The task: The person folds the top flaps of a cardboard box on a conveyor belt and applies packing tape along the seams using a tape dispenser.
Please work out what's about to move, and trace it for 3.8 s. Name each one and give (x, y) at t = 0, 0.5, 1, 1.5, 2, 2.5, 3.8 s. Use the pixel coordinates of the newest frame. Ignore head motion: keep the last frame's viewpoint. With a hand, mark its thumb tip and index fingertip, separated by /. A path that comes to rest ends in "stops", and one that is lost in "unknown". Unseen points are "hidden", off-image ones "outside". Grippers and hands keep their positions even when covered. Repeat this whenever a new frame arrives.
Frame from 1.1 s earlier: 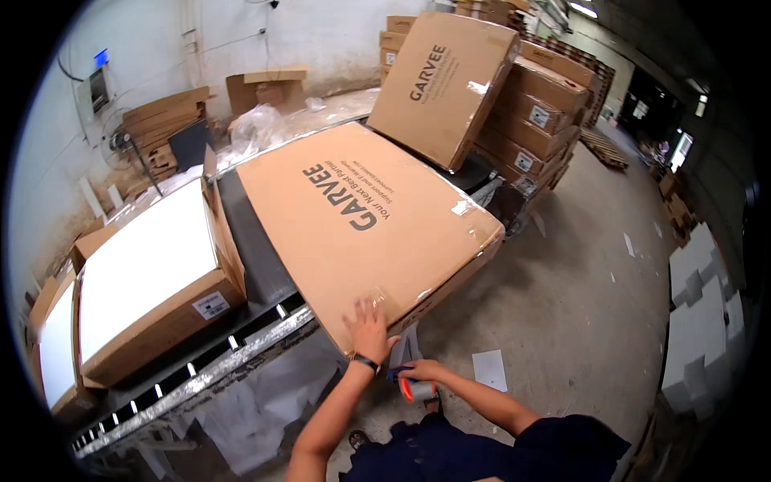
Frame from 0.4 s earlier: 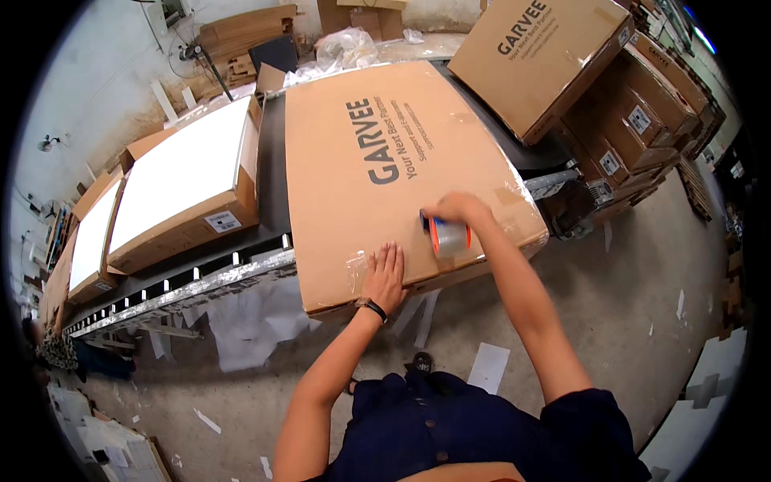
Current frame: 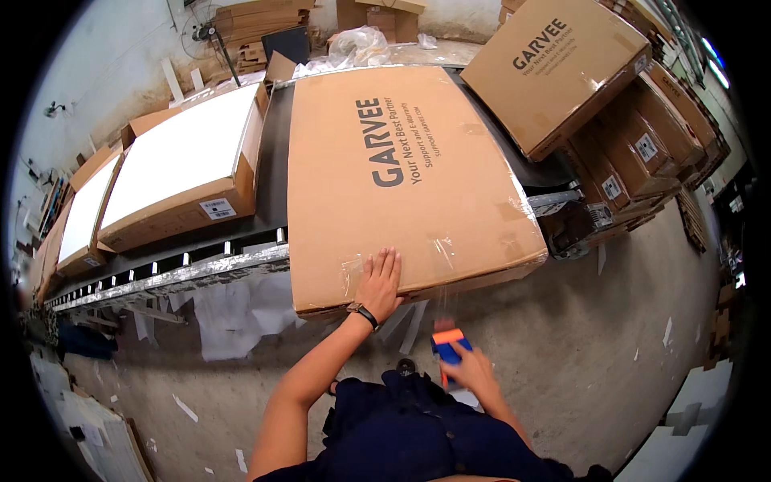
blue and orange tape dispenser: (452, 355) (423, 359) (366, 341) (250, 331) (262, 268) (337, 331) (463, 418)
left hand: (399, 298)/(397, 256) (376, 312)/(399, 276) (340, 286)/(360, 267) (336, 274)/(356, 254) (328, 261)/(352, 247) (334, 268)/(359, 249) (468, 293)/(485, 250)
right hand: (441, 366)/(454, 343) (418, 351)/(424, 342) (376, 368)/(398, 371) (254, 342)/(277, 334) (255, 277)/(274, 265) (344, 343)/(359, 331) (466, 436)/(463, 414)

